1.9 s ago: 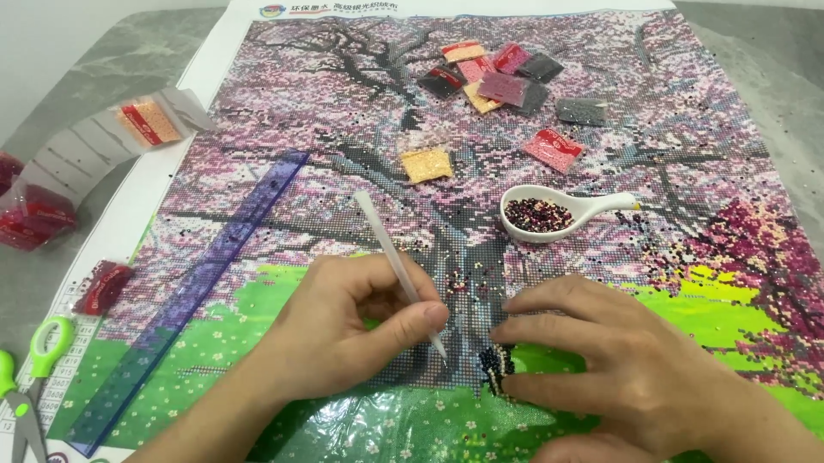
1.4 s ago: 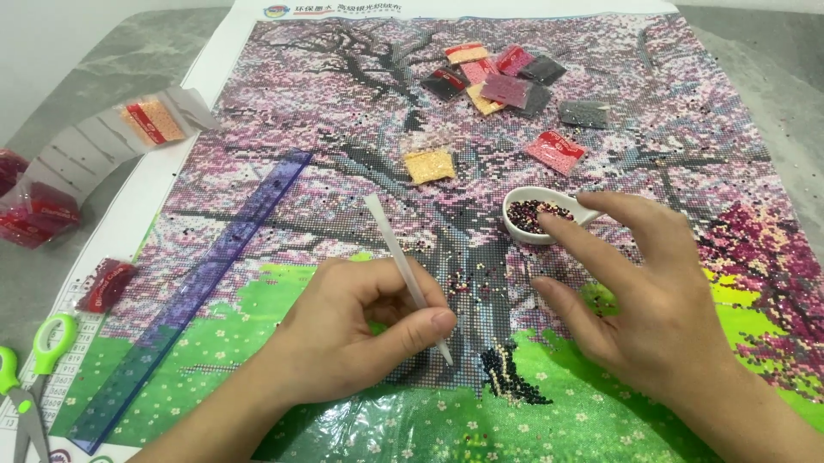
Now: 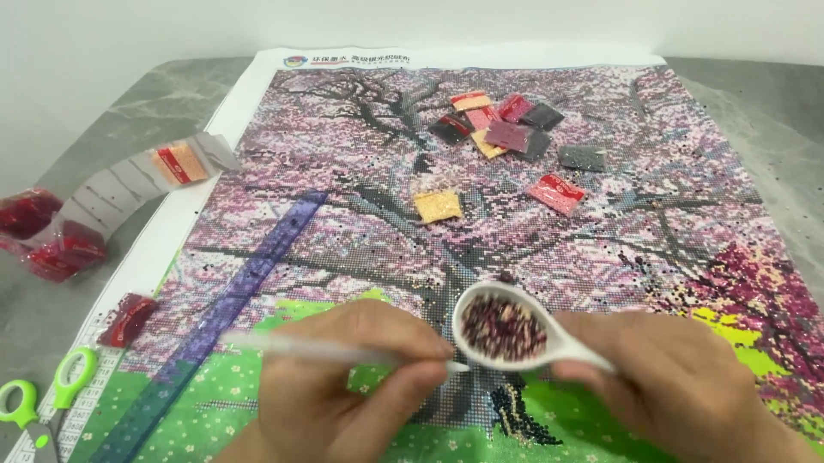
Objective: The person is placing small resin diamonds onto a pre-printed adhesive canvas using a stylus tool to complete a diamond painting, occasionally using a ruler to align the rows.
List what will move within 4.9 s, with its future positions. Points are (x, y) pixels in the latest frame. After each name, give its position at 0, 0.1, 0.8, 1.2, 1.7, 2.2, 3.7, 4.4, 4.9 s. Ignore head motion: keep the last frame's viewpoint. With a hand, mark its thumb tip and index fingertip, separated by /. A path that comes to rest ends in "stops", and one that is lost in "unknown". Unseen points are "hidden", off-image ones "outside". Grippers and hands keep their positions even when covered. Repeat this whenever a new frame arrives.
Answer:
translucent white stylus pen: (345, 352) (342, 382) (370, 447) (288, 265) (239, 212) (390, 352) (431, 394) (436, 401) (439, 399)
white ceramic spoon of resin diamonds: (528, 336) (520, 364) (537, 399) (560, 299) (582, 268) (537, 355) (534, 438) stops
left hand: (441, 365)/(440, 351) (453, 393)/(452, 374) (444, 442)/(463, 437) (370, 271)/(383, 268) (270, 196)/(276, 182) (416, 366)/(455, 351) (461, 414)/(444, 404) (463, 430)/(435, 410) (457, 429)/(436, 406)
right hand: (555, 383)/(554, 329) (552, 405)/(549, 349) (595, 433)/(555, 389) (603, 315)/(603, 288) (627, 262)/(622, 260) (576, 353)/(576, 320) outside/(594, 433) stops

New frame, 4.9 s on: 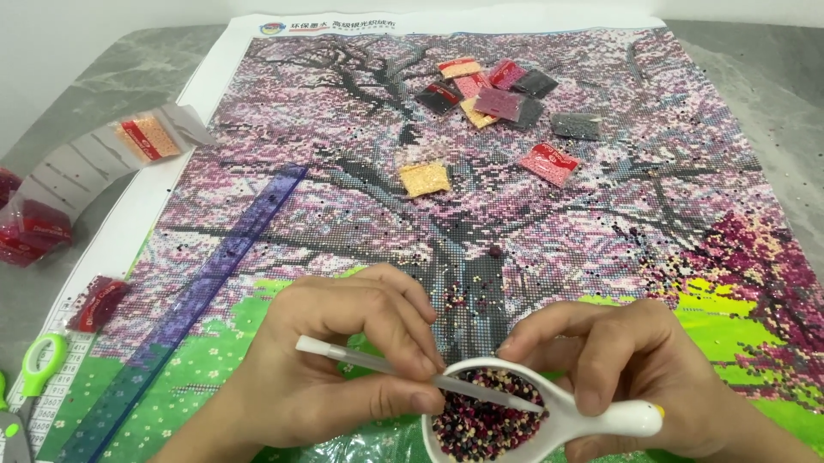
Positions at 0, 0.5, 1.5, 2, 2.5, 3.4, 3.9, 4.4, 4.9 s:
translucent white stylus pen: (421, 377) (424, 380) (428, 378) (381, 329) (273, 245) (220, 219) (423, 336) (426, 325) (426, 324)
white ceramic spoon of resin diamonds: (525, 414) (525, 413) (524, 410) (522, 395) (564, 312) (578, 232) (563, 239) (557, 240) (556, 243)
left hand: (441, 407)/(418, 384) (441, 413)/(419, 390) (441, 410)/(421, 383) (389, 345)/(380, 334) (284, 262)/(264, 235) (176, 189)/(237, 198) (481, 367)/(450, 354) (472, 348)/(451, 341) (471, 344)/(439, 330)
right hand: (579, 451)/(592, 413) (580, 451)/(588, 410) (575, 450)/(590, 412) (568, 431)/(584, 390) (601, 348)/(624, 312) (608, 254)/(620, 227) (592, 258)/(604, 234) (582, 256)/(593, 232) (579, 257)/(590, 230)

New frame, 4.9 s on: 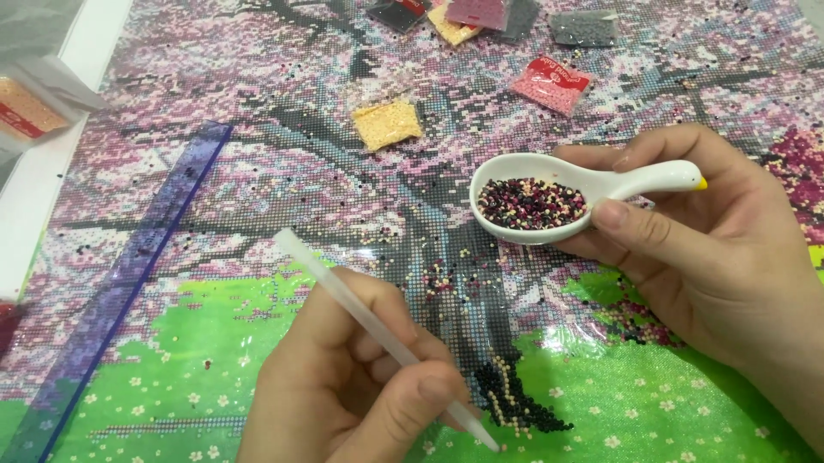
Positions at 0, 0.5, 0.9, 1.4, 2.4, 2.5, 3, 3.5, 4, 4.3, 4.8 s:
translucent white stylus pen: (386, 340) (371, 343) (369, 344) (379, 341) (354, 331) (380, 336) (399, 321) (416, 343) (430, 370) (436, 378) (450, 394)
white ceramic spoon of resin diamonds: (566, 194) (540, 282) (469, 443) (474, 460) (554, 281) (570, 239) (591, 193) (583, 200) stops
left hand: (453, 366)/(408, 342) (415, 354)/(377, 336) (402, 355)/(375, 332) (423, 353)/(390, 336) (413, 360)/(406, 347) (445, 373)/(428, 354) (454, 365)/(444, 350) (466, 391)/(451, 378) (477, 419)/(459, 409) (480, 426)/(458, 411) (485, 434)/(470, 424)
right hand: (602, 212)/(617, 171) (574, 311)/(588, 265) outside/(488, 456) outside/(481, 461) (585, 275)/(580, 272) (606, 249)/(600, 240) (633, 202)/(631, 187) (619, 210)/(619, 197) stops

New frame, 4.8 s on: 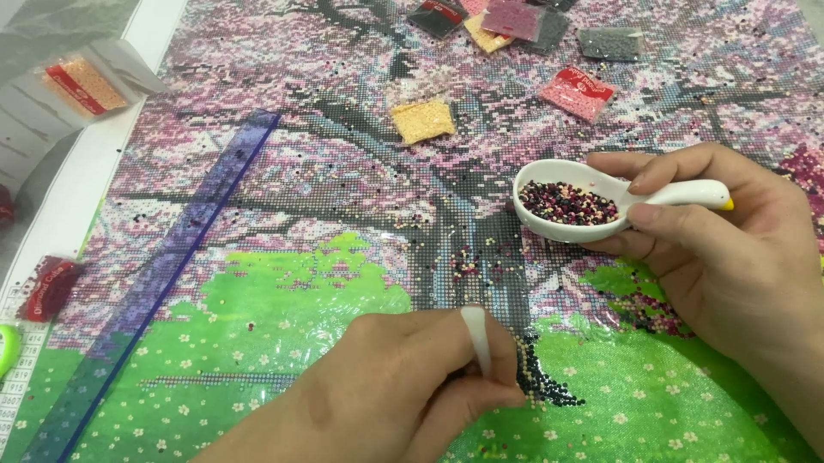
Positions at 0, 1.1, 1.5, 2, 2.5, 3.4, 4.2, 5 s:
translucent white stylus pen: (484, 354) (258, 156) (272, 175) (371, 321) (331, 277) (456, 346) (454, 346) (435, 385)
white ceramic spoon of resin diamonds: (603, 201) (586, 209) (594, 206) (584, 324) (566, 353) (580, 377) (574, 389) (594, 321)
left hand: (515, 388)/(502, 380) (293, 153)/(303, 131) (308, 179)/(324, 145) (406, 337)/(430, 330) (445, 308)/(436, 293) (534, 405)/(546, 369) (525, 391)/(540, 377) unknown
right hand: (633, 210)/(634, 199) (602, 234)/(616, 210) (598, 247)/(622, 201) (593, 393)/(629, 335) (576, 420)/(615, 358) (589, 438)/(640, 377) (591, 456)/(634, 388) (591, 388)/(629, 323)

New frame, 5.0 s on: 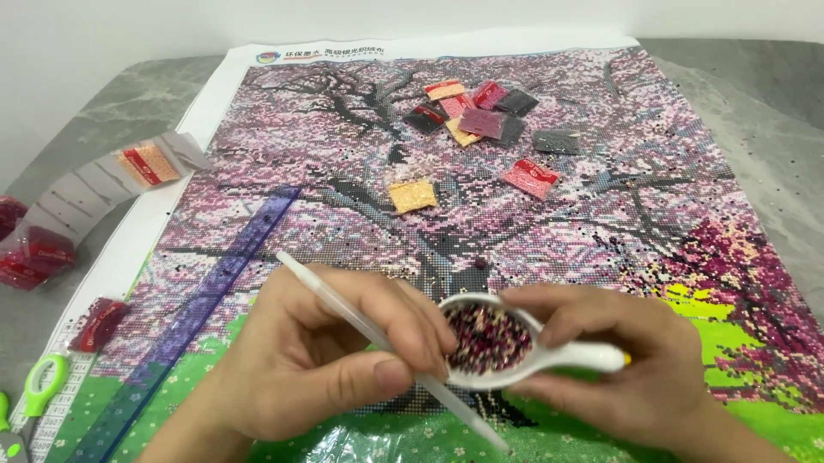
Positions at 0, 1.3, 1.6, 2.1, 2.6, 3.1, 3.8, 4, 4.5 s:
translucent white stylus pen: (393, 350) (449, 365) (451, 368) (443, 351) (449, 361) (354, 294) (402, 349) (399, 341) (402, 342)
white ceramic spoon of resin diamonds: (518, 346) (539, 266) (538, 267) (537, 267) (538, 266) (528, 293) (497, 390) stops
left hand: (403, 371)/(424, 366) (464, 394)/(461, 394) (466, 394)/(462, 398) (466, 384)/(461, 382) (467, 394)/(461, 393) (395, 322)/(403, 321) (436, 373)/(434, 366) (431, 366)/(423, 352) (440, 367)/(427, 352)
right hand: (518, 396)/(537, 346) (535, 307)/(566, 268) (533, 310)/(567, 272) (533, 308)/(565, 269) (533, 308)/(564, 270) (529, 334)/(548, 293) (502, 429)/(521, 382) (500, 431)/(518, 384) (501, 437)/(520, 386)

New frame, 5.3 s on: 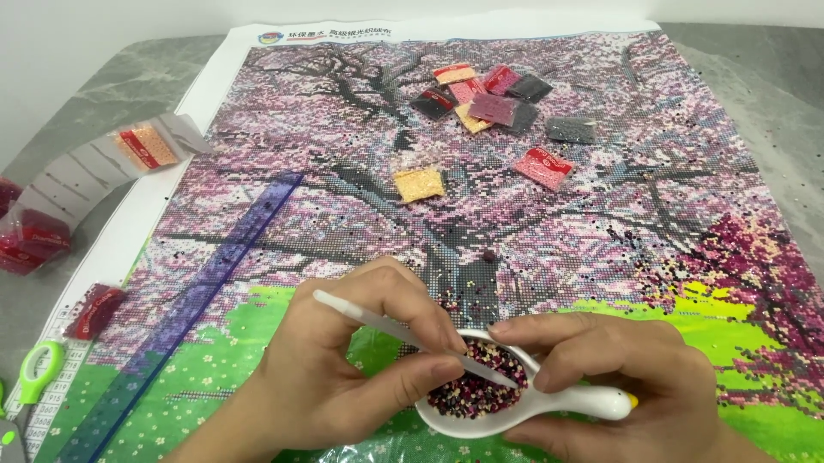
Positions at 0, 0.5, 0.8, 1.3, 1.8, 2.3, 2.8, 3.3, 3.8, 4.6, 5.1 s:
white ceramic spoon of resin diamonds: (509, 390) (508, 389) (509, 388) (510, 387) (512, 390) (513, 389) (515, 400) (515, 408) (515, 408) (515, 408) (517, 339)
left hand: (458, 365)/(438, 351) (449, 362)/(432, 338) (439, 354)/(419, 325) (445, 351)/(428, 330) (453, 362)/(439, 347) (449, 362)/(436, 343) (451, 364)/(433, 347) (450, 375)/(435, 363) (454, 379)/(438, 366) (455, 377)/(443, 366) (434, 375)/(438, 359)
right hand: (516, 439)/(537, 387) (515, 437)/(540, 385) (517, 431)/(541, 384) (516, 431)/(541, 384) (516, 435)/(540, 388) (518, 440)/(542, 388) (529, 450)/(552, 400) (527, 460)/(551, 406) (526, 460)/(545, 404) (521, 461)/(545, 406) (520, 387)/(542, 347)

